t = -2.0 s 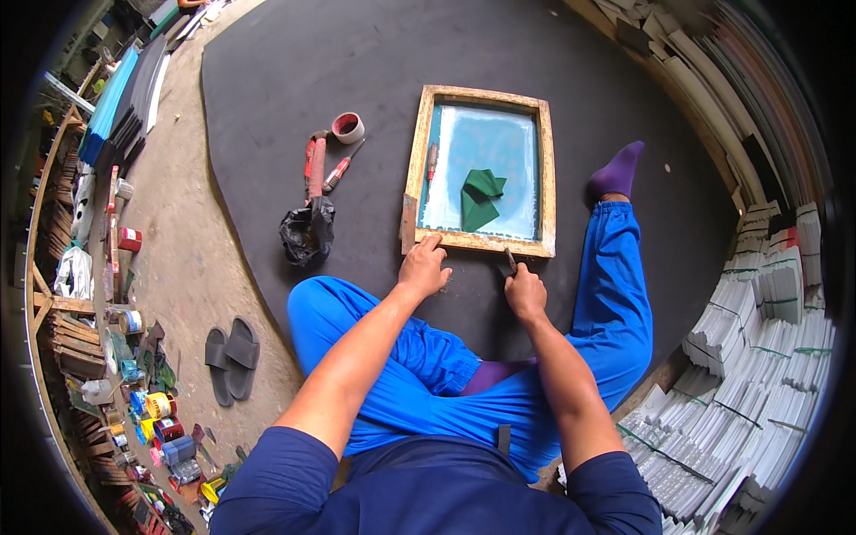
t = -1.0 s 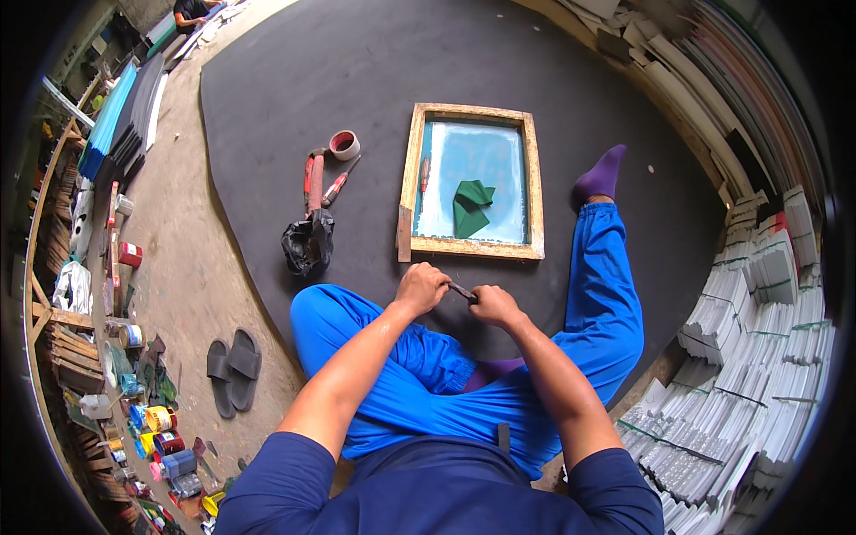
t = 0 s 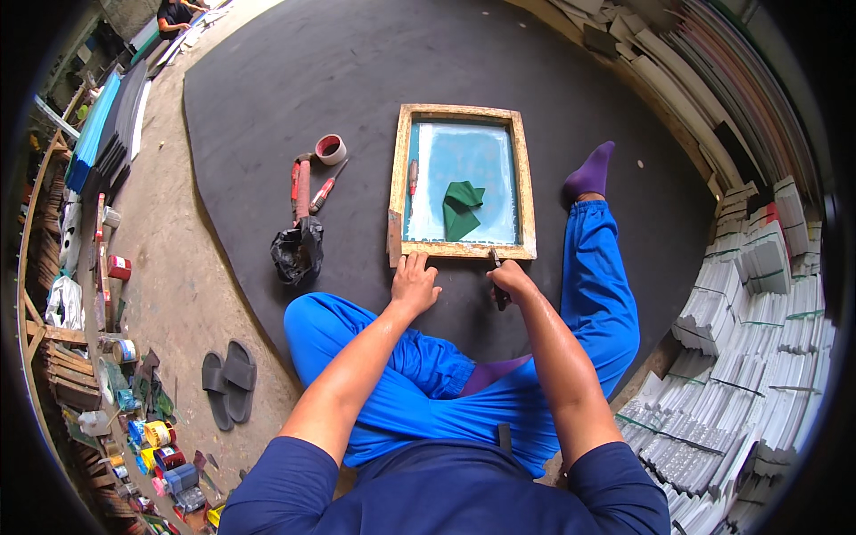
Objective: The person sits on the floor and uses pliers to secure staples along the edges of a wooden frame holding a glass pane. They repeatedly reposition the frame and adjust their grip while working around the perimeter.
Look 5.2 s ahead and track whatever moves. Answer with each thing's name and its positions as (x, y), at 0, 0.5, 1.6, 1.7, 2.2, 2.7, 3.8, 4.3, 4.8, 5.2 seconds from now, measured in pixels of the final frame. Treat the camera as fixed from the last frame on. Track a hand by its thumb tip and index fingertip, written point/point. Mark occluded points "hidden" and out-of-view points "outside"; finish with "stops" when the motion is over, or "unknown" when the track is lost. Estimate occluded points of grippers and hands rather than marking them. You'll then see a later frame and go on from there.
dark metal pliers: (498, 273) (498, 269) (455, 305) (454, 310) (482, 279) (485, 275) (457, 299) (457, 301) (476, 277) (479, 275)
left hand: (439, 288)/(433, 275) (441, 284)/(433, 273) (433, 285)/(431, 284) (432, 287)/(429, 287) (437, 289)/(428, 275) (436, 285)/(428, 270) (437, 286)/(435, 274) (430, 294)/(422, 293) (432, 295)/(421, 285) (435, 285)/(428, 277)
right hand: (489, 273)/(494, 278) (500, 279)/(501, 274) (448, 317)/(446, 311) (447, 318)/(444, 313) (472, 276)/(471, 279) (474, 276)/(477, 283) (452, 312)/(447, 304) (450, 307)/(446, 299) (465, 279)/(469, 282) (469, 278)/(472, 283)

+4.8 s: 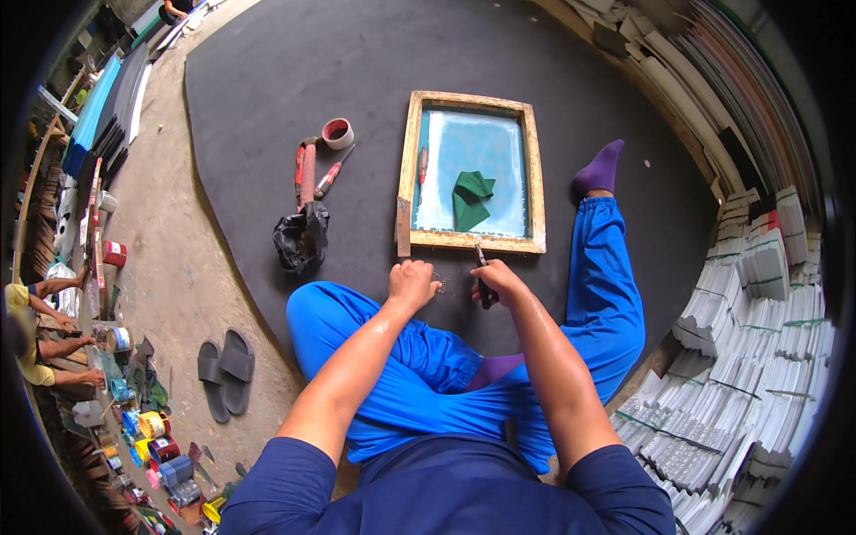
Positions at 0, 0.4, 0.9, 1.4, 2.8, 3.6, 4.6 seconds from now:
dark metal pliers: (483, 270) (486, 268) (481, 267) (460, 290) (472, 270) stops
right hand: (472, 272)/(475, 275) (477, 271)/(479, 276) (477, 277)/(474, 274) (455, 298)/(449, 297) (461, 270)/(466, 278) (462, 278)/(461, 277) (454, 274)/(458, 278)

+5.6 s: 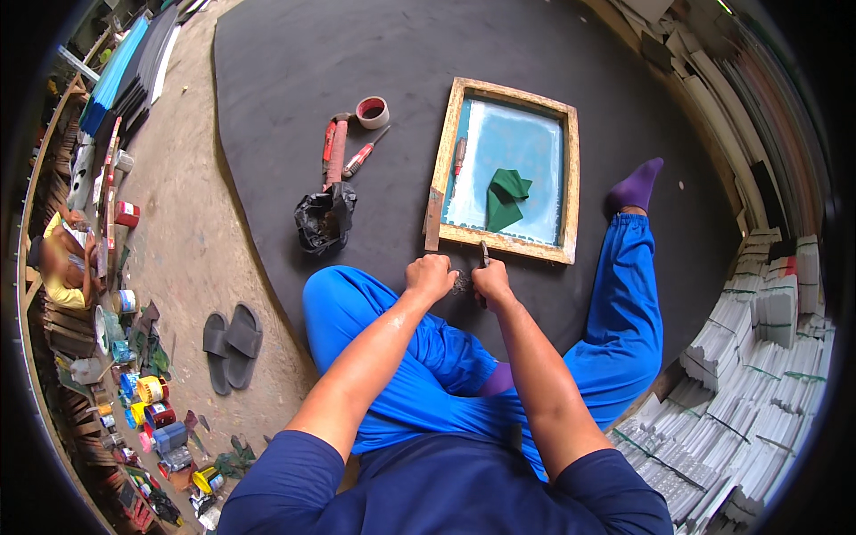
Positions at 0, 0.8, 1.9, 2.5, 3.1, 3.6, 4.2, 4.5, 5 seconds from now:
dark metal pliers: (484, 263) (474, 296) (524, 268) (528, 267) (525, 266) (481, 296) (526, 269) (525, 266) (528, 262)
left hand: (457, 273)/(446, 268) (453, 273)/(452, 269) (476, 286)/(471, 271) (479, 277)/(474, 266) (478, 277)/(472, 265) (464, 275)/(463, 272) (470, 281)/(460, 267) (476, 275)/(468, 261) (477, 273)/(471, 261)
right hand: (478, 273)/(475, 272) (463, 305)/(460, 302) (513, 263)/(514, 273) (518, 265)/(519, 276) (512, 277)/(511, 277) (473, 306)/(470, 302) (515, 266)/(517, 274) (517, 262)/(520, 270) (525, 270)/(521, 276)

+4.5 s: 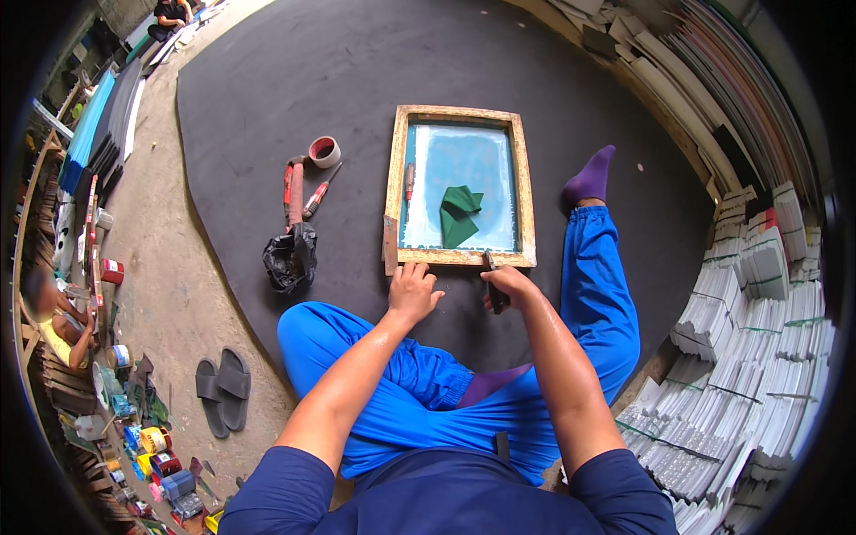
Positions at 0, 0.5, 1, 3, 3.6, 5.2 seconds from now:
right hand: (482, 275)/(487, 282) (492, 281)/(489, 287) (479, 285)/(477, 285) (483, 282)/(488, 287) (483, 290)/(488, 290) (467, 288)/(469, 298)

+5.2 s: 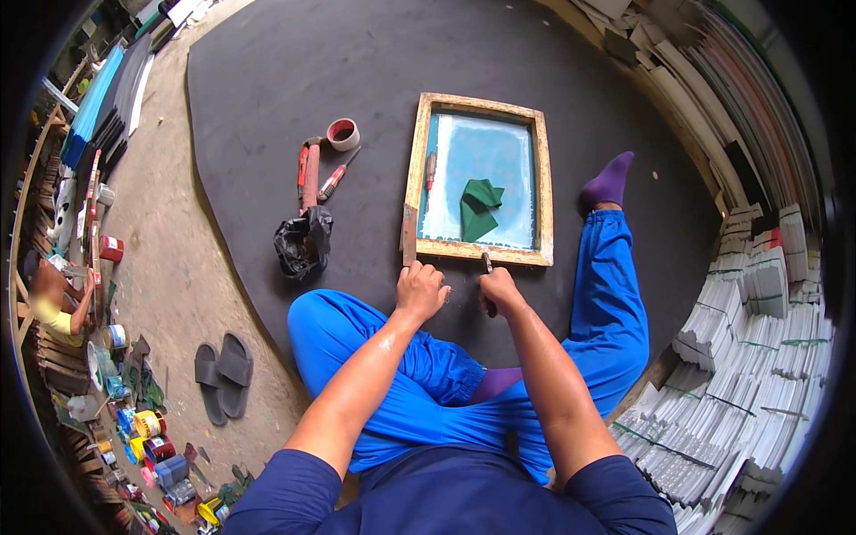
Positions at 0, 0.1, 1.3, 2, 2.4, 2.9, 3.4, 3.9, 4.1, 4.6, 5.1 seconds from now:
dark metal pliers: (488, 276) (487, 276) (463, 307) (492, 274) (492, 272) (490, 272) (490, 268) (461, 294) (461, 300) (493, 272) (496, 268)
right hand: (479, 280)/(480, 289) (480, 282)/(481, 291) (456, 316)/(454, 318) (481, 276)/(483, 282) (481, 276)/(485, 282) (485, 277)/(489, 279) (486, 274)/(490, 272) (461, 304)/(461, 301) (459, 311)/(455, 305) (485, 274)/(486, 281) (485, 272)/(487, 275)

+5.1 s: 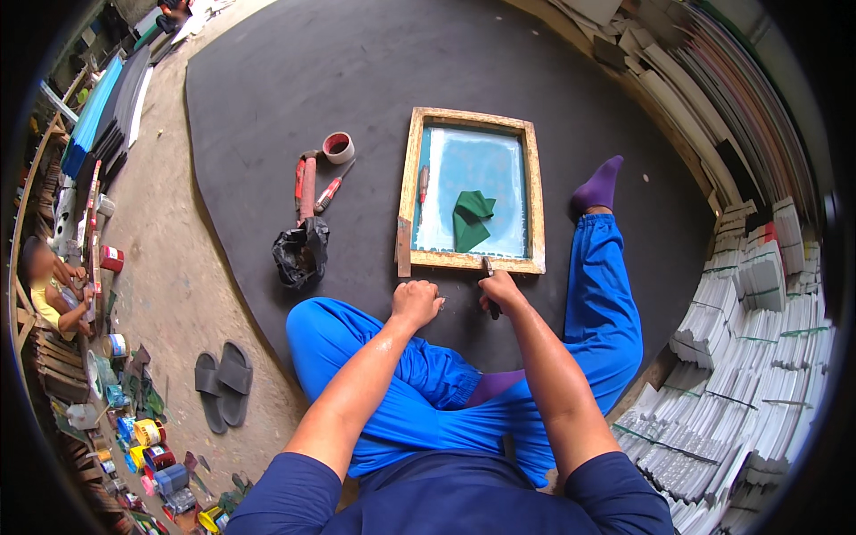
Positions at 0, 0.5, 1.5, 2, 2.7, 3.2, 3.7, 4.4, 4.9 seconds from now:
dark metal pliers: (491, 280) (488, 278) (456, 320) (491, 283) (487, 279) (469, 302) (467, 312) (494, 282) (490, 280)
left hand: (443, 301)/(433, 298) (442, 292)/(434, 289) (434, 297)/(431, 296) (436, 302)/(425, 297) (442, 294)/(436, 278) (443, 292)/(445, 280) (435, 301)/(432, 298) (441, 301)/(431, 297) (442, 294)/(436, 284)
right hand: (481, 283)/(482, 286) (483, 287)/(487, 286) (454, 326)/(449, 321) (482, 288)/(483, 291) (487, 288)/(489, 289) (470, 310)/(469, 306) (459, 319)/(458, 318) (488, 280)/(490, 286) (486, 286)/(490, 297)

